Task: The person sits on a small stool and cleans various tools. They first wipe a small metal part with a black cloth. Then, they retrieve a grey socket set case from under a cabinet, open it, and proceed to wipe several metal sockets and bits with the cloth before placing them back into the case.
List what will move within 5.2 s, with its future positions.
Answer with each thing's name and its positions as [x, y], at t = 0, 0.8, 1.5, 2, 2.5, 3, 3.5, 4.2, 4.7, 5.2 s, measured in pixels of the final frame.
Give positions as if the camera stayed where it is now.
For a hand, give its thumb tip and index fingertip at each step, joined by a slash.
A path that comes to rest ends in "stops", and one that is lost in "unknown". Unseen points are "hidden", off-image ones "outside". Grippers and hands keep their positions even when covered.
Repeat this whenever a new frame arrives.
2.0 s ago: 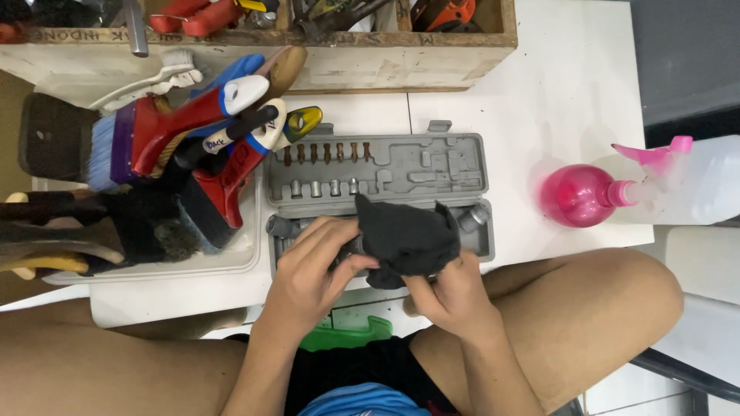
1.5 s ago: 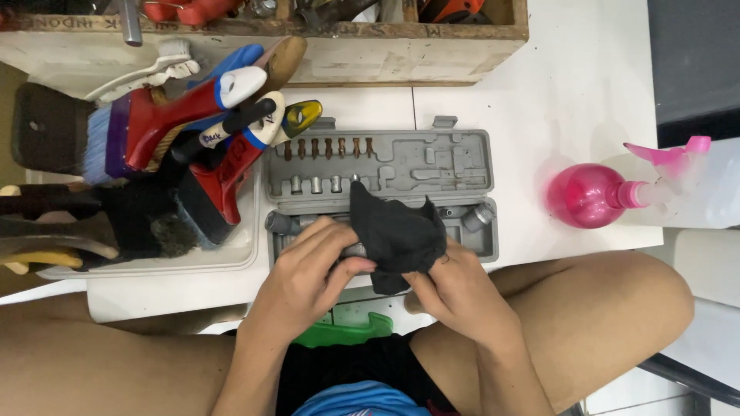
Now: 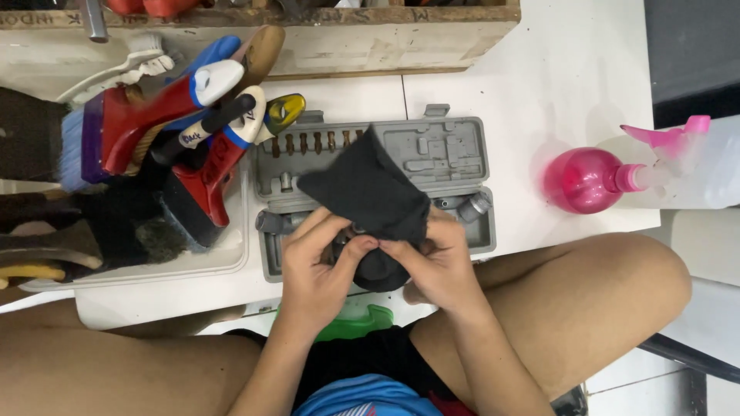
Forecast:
black cloth: [372, 202] [502, 164] [483, 171] [404, 207] [384, 234] [386, 239] [391, 227] [367, 271] [366, 302] [486, 199]
metal socket: [350, 237] [365, 238] [363, 245] stops
metal socket: hidden hidden [344, 249] [341, 245] [357, 261] [362, 247] [332, 223] [337, 241] [325, 275] [359, 253]
left hand: [365, 237]/[366, 233] [382, 240]/[363, 239] [364, 274]/[359, 221] [357, 259]/[340, 250] [379, 282]/[361, 250] [380, 262]/[364, 233] [315, 229]/[317, 207] [347, 251]/[344, 218] [326, 292]/[345, 266] [371, 265]/[371, 228]
right hand: [379, 240]/[382, 236] [534, 178]/[536, 164] [510, 182]/[513, 168] [435, 225]/[423, 213] [378, 245]/[379, 249] [387, 245]/[373, 256] [406, 234]/[396, 247] [365, 292]/[351, 278] [342, 320]/[336, 307] [476, 225]/[468, 231]

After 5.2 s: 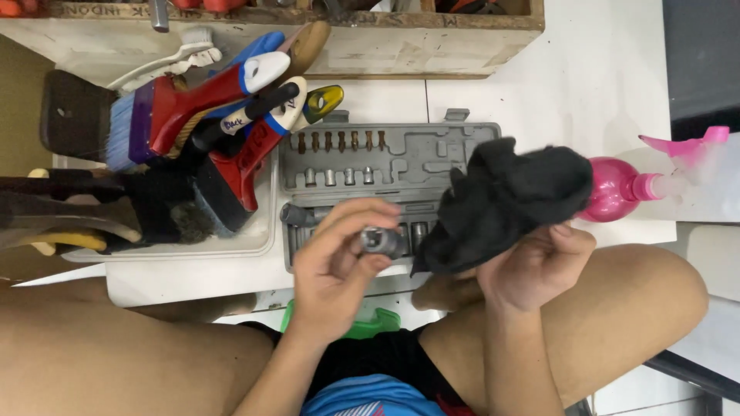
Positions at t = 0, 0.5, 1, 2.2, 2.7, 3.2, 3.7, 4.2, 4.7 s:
black cloth: [503, 202] [399, 202] [470, 187] [449, 200] [409, 213] [390, 226] [388, 223] [412, 221] [407, 222]
metal socket: [383, 242] [380, 236] [378, 232] [364, 242] stops
metal socket: hidden hidden hidden [344, 241] [344, 241] [363, 210] [354, 211] [366, 220] [363, 227]
left hand: [395, 252]/[395, 218] [364, 226]/[365, 200] [383, 238]/[388, 223] [330, 231]/[333, 203] [341, 221]/[343, 202] [368, 213]/[358, 195] [365, 220]/[352, 197] [370, 226]/[365, 208] [360, 228]/[377, 210]
right hand: [492, 227]/[483, 233] [394, 245]/[391, 213] [497, 175]/[503, 162] [469, 179]/[471, 170] [415, 205]/[411, 183] [396, 215]/[391, 194] [386, 243]/[380, 226] [414, 247]/[411, 236] [429, 216]/[416, 201]

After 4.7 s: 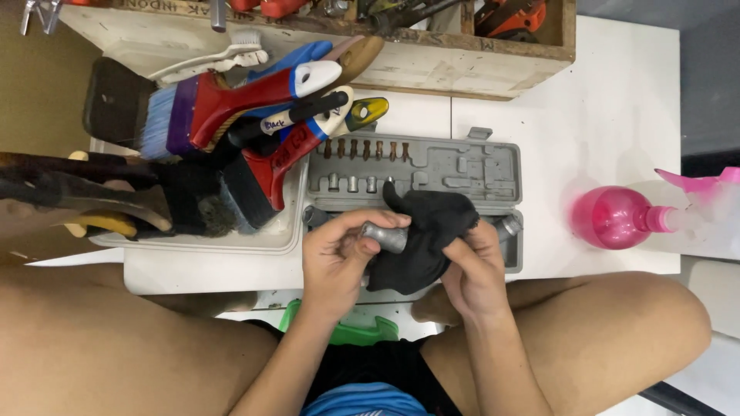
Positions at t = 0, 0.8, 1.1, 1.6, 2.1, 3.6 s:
black cloth: [422, 235] [407, 237] [441, 227] [444, 226] [417, 231] [321, 231]
metal socket: [385, 237] [376, 236] [364, 237] [361, 248] [335, 269] hidden
bunch of dark paintbrushes: [125, 199] [125, 199] [125, 199] [125, 199] [125, 199] [252, 182]
left hand: [383, 238]/[397, 221] [360, 213]/[386, 223] [371, 232]/[395, 212] [374, 250]/[365, 244] [287, 316]/[303, 314] [294, 199]/[185, 116]
right hand: [444, 231]/[432, 215] [394, 252]/[393, 236] [463, 208]/[467, 203] [464, 200]/[469, 190] [427, 212]/[429, 205] [324, 224]/[331, 214]

